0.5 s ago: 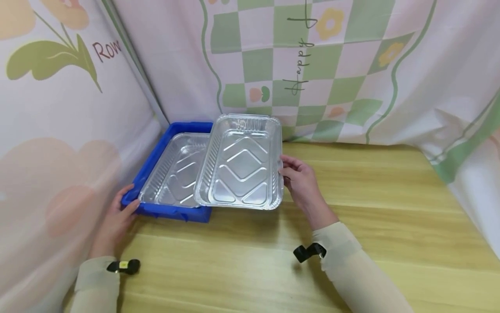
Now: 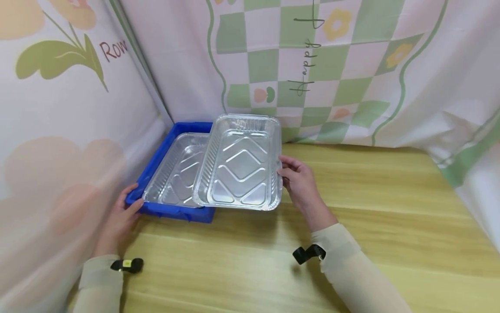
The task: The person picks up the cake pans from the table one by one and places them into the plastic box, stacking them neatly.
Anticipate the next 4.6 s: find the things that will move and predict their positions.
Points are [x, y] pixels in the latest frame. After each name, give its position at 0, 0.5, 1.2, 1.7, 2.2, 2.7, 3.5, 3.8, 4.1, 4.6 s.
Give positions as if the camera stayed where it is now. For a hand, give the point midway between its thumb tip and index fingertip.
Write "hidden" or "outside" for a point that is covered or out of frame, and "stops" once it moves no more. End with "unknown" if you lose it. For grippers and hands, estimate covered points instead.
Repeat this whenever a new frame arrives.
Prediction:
rectangular aluminum foil cake pan: [240, 162] [240, 162] [241, 162] [241, 161] [229, 162] [223, 166] [218, 166] [216, 168] [214, 169] [213, 172]
left hand: [151, 190] [161, 186] [171, 188] [176, 191] [175, 193] [177, 196] stops
right hand: [287, 164] [287, 164] [287, 163] [287, 162] [274, 162] [267, 165] [258, 165] [254, 164] [250, 166] [247, 169]

